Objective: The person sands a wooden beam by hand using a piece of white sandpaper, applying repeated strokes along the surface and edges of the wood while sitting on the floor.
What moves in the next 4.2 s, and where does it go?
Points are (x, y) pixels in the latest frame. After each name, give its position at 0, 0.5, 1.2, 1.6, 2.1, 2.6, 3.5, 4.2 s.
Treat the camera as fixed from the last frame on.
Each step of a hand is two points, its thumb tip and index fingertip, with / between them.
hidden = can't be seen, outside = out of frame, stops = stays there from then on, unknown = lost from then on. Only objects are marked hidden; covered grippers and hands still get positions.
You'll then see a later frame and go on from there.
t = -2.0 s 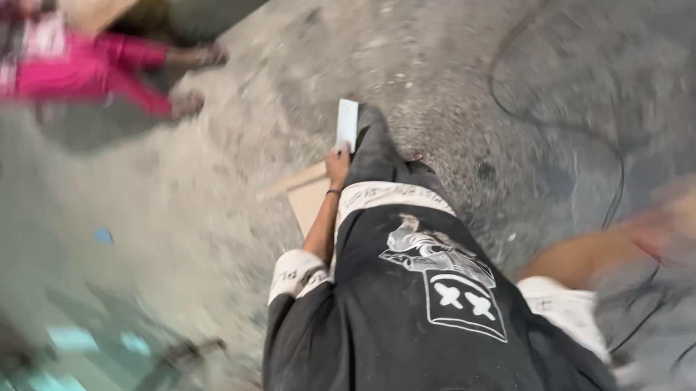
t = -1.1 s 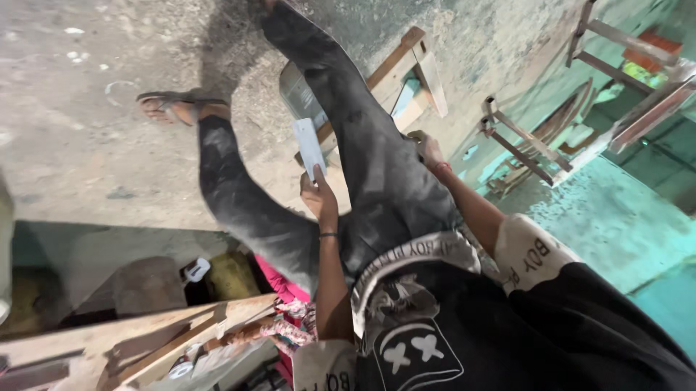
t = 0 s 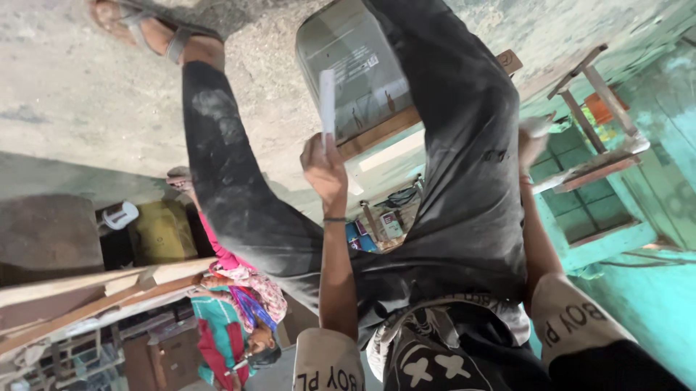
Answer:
wooden beam frame: (397, 124) (397, 124) (424, 125) (405, 119) (385, 106) (327, 91) (397, 55) (362, 57)
white sandpaper piece: (327, 106) (302, 186) (295, 182) (282, 184) (286, 189) (286, 223) (255, 247) (343, 204)
left hand: (329, 139)/(328, 136) (286, 189)/(287, 198) (276, 181)/(274, 167) (263, 184)/(264, 169) (263, 186)/(268, 174) (263, 215)/(268, 205) (232, 235)/(234, 227) (365, 168)/(362, 152)
right hand: (566, 86)/(572, 80) (362, 179)/(352, 161) (377, 161)/(360, 146) (363, 158)/(346, 146) (354, 139)/(339, 116) (339, 132)/(314, 69) (319, 145)/(271, 81) (310, 145)/(273, 91)

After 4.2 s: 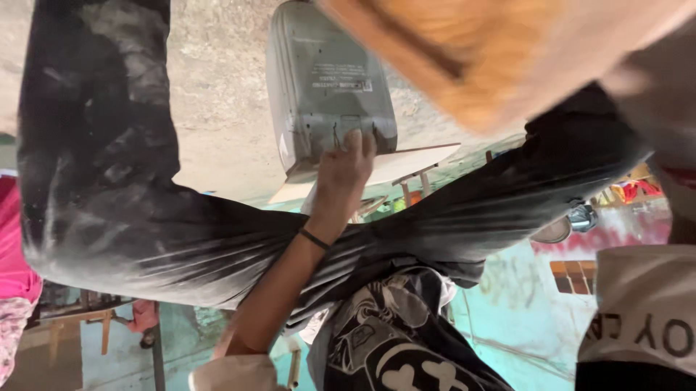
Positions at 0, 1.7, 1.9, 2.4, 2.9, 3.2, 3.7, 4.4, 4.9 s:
wooden beam frame: (489, 49) hidden (387, 84) (408, 90) (422, 96) (413, 74) (429, 84) (433, 117) (437, 218)
white sandpaper piece: (311, 198) (328, 124) (321, 116) (298, 89) (262, 46) outside outside (216, 106) (274, 206)
white sandpaper piece: hidden hidden (459, 49) (423, 71) (424, 94) (428, 80) (442, 92) (433, 116) (440, 158)
left hand: (355, 167)/(359, 150) (324, 132)/(321, 125) (291, 111)/(283, 83) (276, 79)/(259, 26) (281, 68)/(257, 16) (272, 27)/(242, 2) (272, 33)/outside (265, 57)/outside (319, 181)/(298, 186)

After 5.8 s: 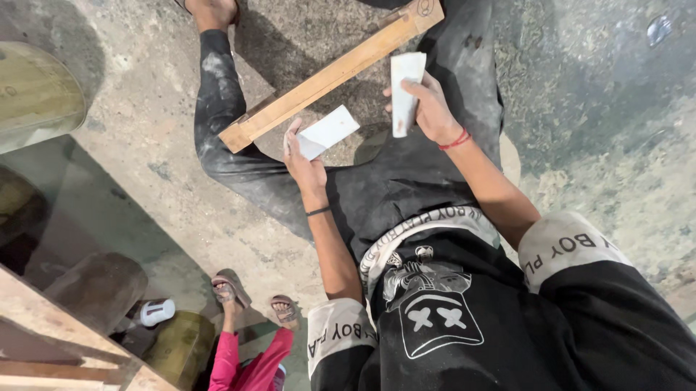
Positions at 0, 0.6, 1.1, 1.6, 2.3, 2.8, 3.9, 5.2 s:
wooden beam frame: (333, 74) (333, 74) (336, 59) (298, 73) (302, 65) (339, 67) (336, 56) (310, 71)
white sandpaper piece: (327, 131) (337, 145) (247, 128) (248, 114) (250, 91) (286, 100) (265, 106) (259, 116)
white sandpaper piece: (406, 92) (359, 131) (406, 20) (333, 38) (303, 69) (348, 63) (398, 20) (318, 70)
left hand: (288, 136)/(299, 122) (322, 131)/(309, 118) (262, 147)/(244, 119) (269, 131)/(252, 105) (290, 108)/(277, 80) (302, 116)/(291, 91) (289, 111)/(278, 79) (299, 111)/(272, 88)
right hand: (406, 79)/(396, 70) (357, 142)/(364, 131) (408, 32)/(407, 9) (346, 61)/(318, 42) (323, 82)/(302, 60) (344, 91)/(337, 58) (384, 52)/(360, 27) (304, 98)/(281, 77)

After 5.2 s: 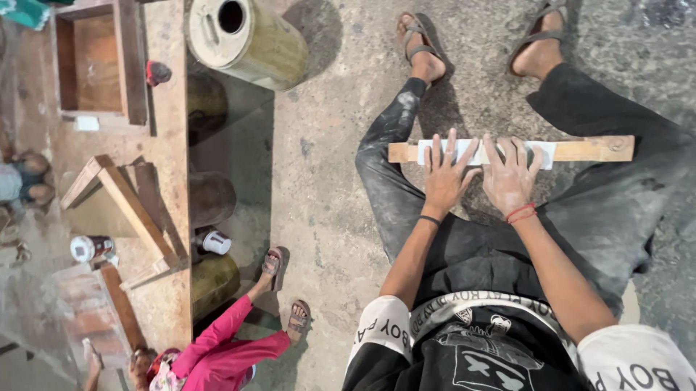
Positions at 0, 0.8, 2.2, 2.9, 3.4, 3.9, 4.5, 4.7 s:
wooden beam frame: (511, 151) (528, 168) (529, 161) (527, 169) (537, 154) (528, 152) (544, 157) (544, 145)
white sandpaper piece: (448, 152) (460, 162) (473, 164) (433, 159) (436, 142) (434, 142) (448, 138) (455, 133)
white sandpaper piece: (520, 154) (589, 179) (544, 175) (588, 171) (493, 160) (577, 166) (599, 159) (626, 153)
left hand: (478, 170)/(476, 142) (474, 180)/(487, 157) (484, 185)/(499, 156) (457, 179)/(465, 152) (463, 160)/(456, 133) (466, 158)/(454, 128) (473, 170)/(476, 130) (485, 168)/(480, 126)
right hand: (490, 165)/(489, 139) (552, 190)/(551, 161) (520, 191)/(517, 165) (569, 184)/(599, 155) (516, 167)/(510, 139) (569, 177)/(587, 148) (595, 175)/(589, 164) (591, 171)/(602, 149)

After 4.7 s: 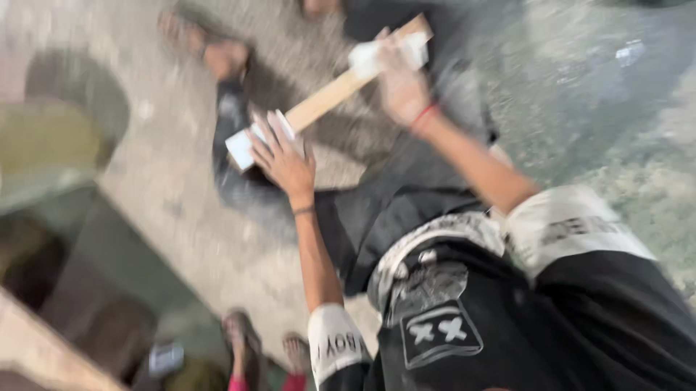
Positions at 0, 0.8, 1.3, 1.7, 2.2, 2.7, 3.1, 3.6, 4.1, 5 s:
wooden beam frame: (332, 93) (315, 100) (340, 101) (348, 103) (347, 110) (349, 109) (346, 113) (340, 112) (343, 118) (347, 113)
white sandpaper piece: (259, 140) (269, 134) (280, 136) (284, 139) (261, 160) (255, 159) (271, 165) (253, 171) (251, 173) (282, 156)
white sandpaper piece: (387, 54) (369, 58) (409, 54) (418, 59) (416, 55) (404, 63) (370, 100) (400, 76) (421, 63) (391, 87)
left hand: (310, 145)/(271, 119) (302, 124)/(268, 112) (303, 139)/(276, 119) (296, 148)/(278, 123) (276, 159)/(239, 155) (279, 157)/(261, 140) (291, 175)/(256, 152) (275, 173)/(240, 159) (275, 182)/(239, 166) (304, 168)/(277, 140)
right hand: (380, 86)/(371, 64) (333, 82)/(355, 39) (372, 81)/(399, 28) (405, 87)/(399, 41) (407, 68)/(415, 25) (389, 85)/(373, 66) (368, 107)/(357, 76) (400, 91)/(394, 53) (414, 88)/(417, 48) (386, 103)/(381, 68)

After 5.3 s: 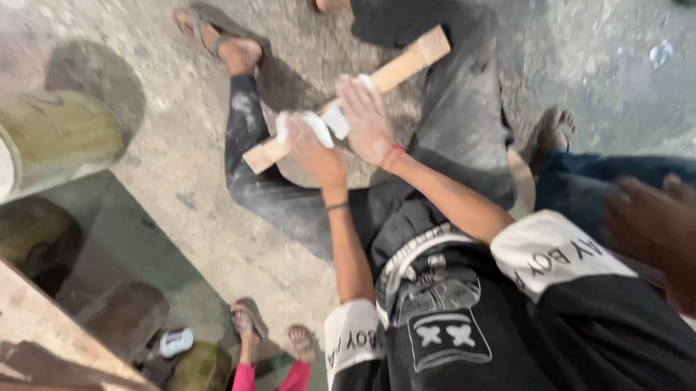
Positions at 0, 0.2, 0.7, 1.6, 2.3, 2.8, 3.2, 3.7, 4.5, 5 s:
wooden beam frame: (346, 100) (347, 95) (349, 99) (349, 91) (341, 102) (338, 109) (352, 100) (349, 88) (335, 76) (325, 76)
white sandpaper piece: (304, 128) (281, 139) (282, 144) (310, 126) (250, 171) (248, 170) (264, 159) (256, 142) (251, 123) (284, 108)
white sandpaper piece: (348, 106) (385, 72) (382, 85) (357, 98) (424, 45) (416, 58) (340, 109) (346, 92) (334, 89) (343, 80)
left hand: (326, 142)/(290, 120) (303, 153)/(275, 126) (305, 157)/(275, 133) (328, 153)/(299, 124) (269, 173)/(241, 164) (268, 177)/(238, 162) (281, 175)/(249, 158) (289, 162)/(254, 138) (272, 140)/(240, 109) (305, 125)/(273, 96)
right hand: (355, 109)/(351, 77) (381, 92)/(371, 57) (381, 99)/(379, 60) (369, 108)/(358, 74) (422, 62)/(427, 20) (409, 80)/(408, 42) (363, 114)/(349, 80) (362, 99)/(354, 67) (342, 103)/(332, 70) (358, 89)/(354, 54)

